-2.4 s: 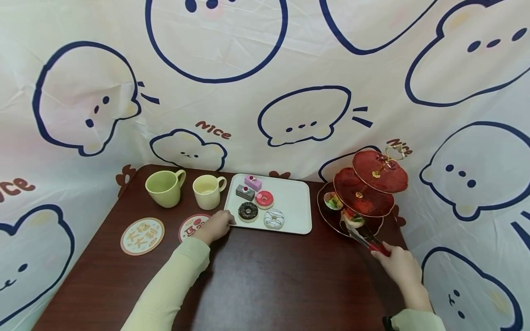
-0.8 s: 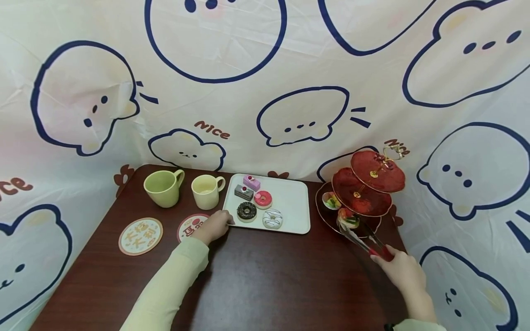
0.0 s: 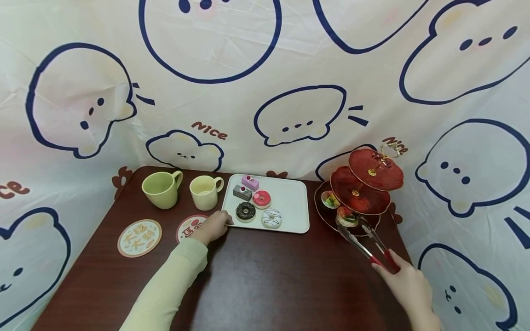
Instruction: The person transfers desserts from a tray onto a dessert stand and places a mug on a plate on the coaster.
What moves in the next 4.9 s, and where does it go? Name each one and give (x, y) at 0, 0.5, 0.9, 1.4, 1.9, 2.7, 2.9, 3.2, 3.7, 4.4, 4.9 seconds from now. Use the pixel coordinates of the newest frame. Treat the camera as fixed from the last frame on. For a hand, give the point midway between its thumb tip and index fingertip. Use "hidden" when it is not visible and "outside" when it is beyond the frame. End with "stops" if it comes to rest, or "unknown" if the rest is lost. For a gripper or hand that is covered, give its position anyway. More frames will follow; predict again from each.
metal tongs with red handles: (369, 246) (359, 248) (339, 235) (318, 222) (294, 224) (292, 224) (291, 224) (292, 223) (295, 221) (300, 218) (315, 204)
white striped donut: (272, 218) (272, 218) (272, 218) (272, 218) (272, 218) (272, 218) (273, 215) (274, 215) (276, 213) (282, 205) (296, 189)
right hand: (377, 257) (364, 259) (345, 243) (321, 230) (302, 230) (299, 230) (298, 230) (297, 230) (300, 228) (308, 225) (323, 212)

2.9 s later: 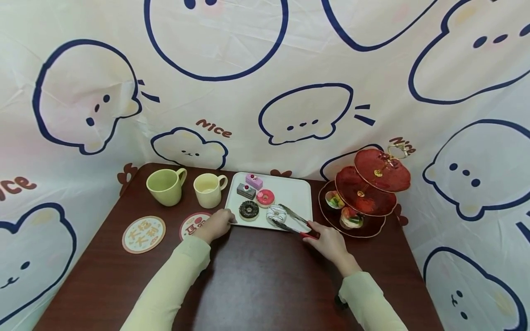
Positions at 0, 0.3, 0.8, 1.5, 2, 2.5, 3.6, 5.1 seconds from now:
metal tongs with red handles: (295, 223) (295, 223) (298, 221) (304, 218) (319, 204) (339, 200) (364, 202) (362, 204)
white striped donut: (277, 214) (277, 214) (279, 212) (285, 205) (300, 188) (320, 181) (349, 183) (349, 189)
right hand: (301, 230) (301, 230) (303, 228) (312, 225) (327, 213) (347, 210) (371, 212) (370, 216)

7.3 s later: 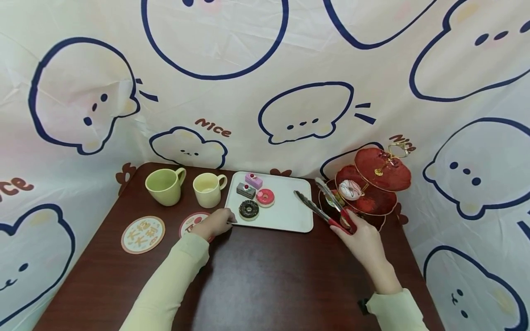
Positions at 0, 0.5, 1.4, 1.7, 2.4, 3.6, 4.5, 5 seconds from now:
metal tongs with red handles: (328, 209) (302, 213) (285, 212) (283, 210) (286, 211) (299, 210) (322, 211) (343, 214)
pink frosted donut: (265, 197) (265, 197) (265, 197) (265, 196) (269, 197) (280, 195) (301, 192) (320, 192)
right hand: (336, 218) (308, 224) (290, 221) (287, 220) (291, 219) (308, 218) (332, 221) (352, 226)

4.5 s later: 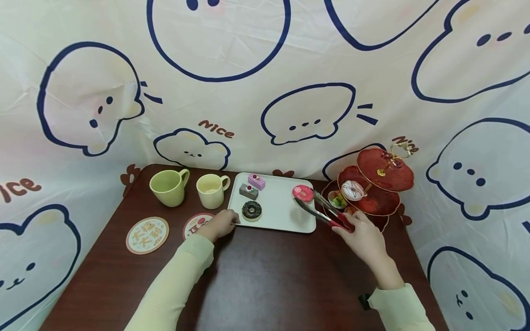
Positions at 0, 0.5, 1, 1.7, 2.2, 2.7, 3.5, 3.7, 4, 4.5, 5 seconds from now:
metal tongs with red handles: (325, 211) (346, 215) (368, 215) (397, 223) (408, 221) (407, 216) (401, 207) (399, 205) stops
pink frosted donut: (303, 193) (322, 193) (343, 193) (374, 198) (386, 198) (388, 194) (385, 192) (382, 192) stops
right hand: (335, 222) (355, 227) (377, 230) (405, 237) (417, 236) (417, 231) (409, 221) (406, 218) (402, 216) (401, 215) (405, 218)

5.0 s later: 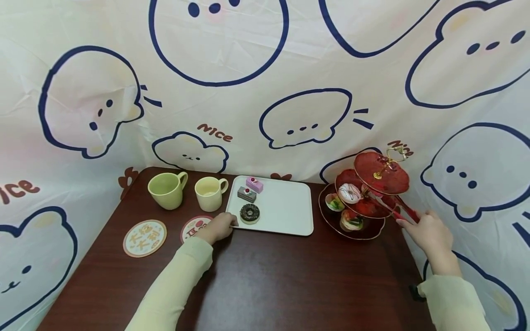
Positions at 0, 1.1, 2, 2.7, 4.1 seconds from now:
metal tongs with red handles: (393, 206) (400, 214) (379, 216) (345, 213) (280, 222)
right hand: (401, 219) (412, 227) (388, 229) (355, 224) (287, 229)

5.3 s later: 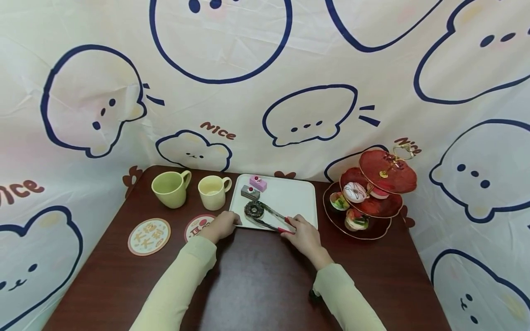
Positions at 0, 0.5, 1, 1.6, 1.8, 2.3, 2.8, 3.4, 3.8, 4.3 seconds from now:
metal tongs with red handles: (274, 220) (275, 218) (288, 216) (300, 217) (304, 216) (311, 216) (321, 214) (342, 216) (358, 217) (376, 220)
chocolate donut: (254, 211) (256, 209) (268, 205) (280, 205) (282, 204) (289, 203) (298, 200) (318, 199) (334, 198) (353, 199)
right hand: (278, 226) (280, 225) (293, 222) (307, 224) (311, 224) (319, 223) (330, 223) (351, 226) (367, 229) (385, 233)

